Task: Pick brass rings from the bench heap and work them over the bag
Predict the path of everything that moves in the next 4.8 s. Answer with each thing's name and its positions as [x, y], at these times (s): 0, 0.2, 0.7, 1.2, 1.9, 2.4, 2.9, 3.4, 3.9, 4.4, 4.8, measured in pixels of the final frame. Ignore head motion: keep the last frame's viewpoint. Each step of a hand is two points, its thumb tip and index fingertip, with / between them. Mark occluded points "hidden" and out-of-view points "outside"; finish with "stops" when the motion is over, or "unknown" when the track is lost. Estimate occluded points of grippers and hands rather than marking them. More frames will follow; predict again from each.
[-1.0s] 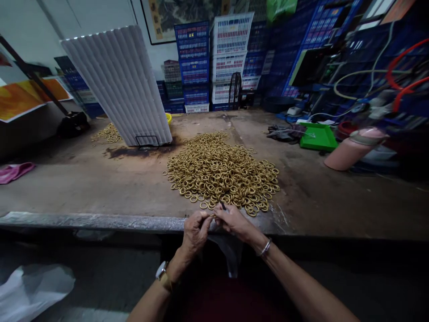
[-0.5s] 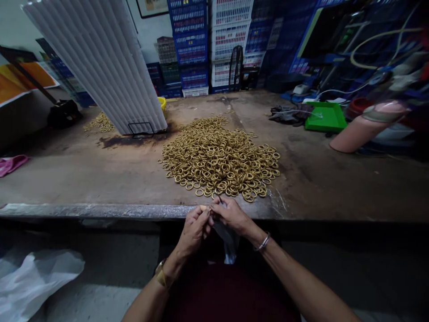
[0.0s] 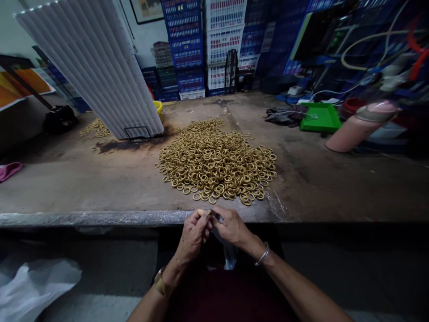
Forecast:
small dark scraping blade: [216, 215] [214, 219] [212, 199] [206, 194] [225, 195] [220, 204] [224, 202] [212, 214] [217, 201] [216, 198] [225, 195]
left hand: [207, 214]/[209, 221] [207, 213]/[208, 223] [198, 214]/[201, 220] [195, 207]/[197, 214] [210, 210]/[210, 204] [210, 206]/[211, 210] [208, 208]/[208, 214] [206, 208]/[206, 213] [202, 214]/[203, 219] [198, 207]/[201, 213] [206, 202]/[208, 205]
right hand: [213, 216]/[212, 220] [216, 223]/[211, 224] [214, 203]/[209, 197] [208, 197]/[206, 196] [212, 200]/[217, 204] [210, 203]/[212, 209] [214, 202]/[214, 207] [215, 217]/[211, 217] [217, 203]/[217, 200] [218, 202]/[216, 200] [212, 200]/[216, 204]

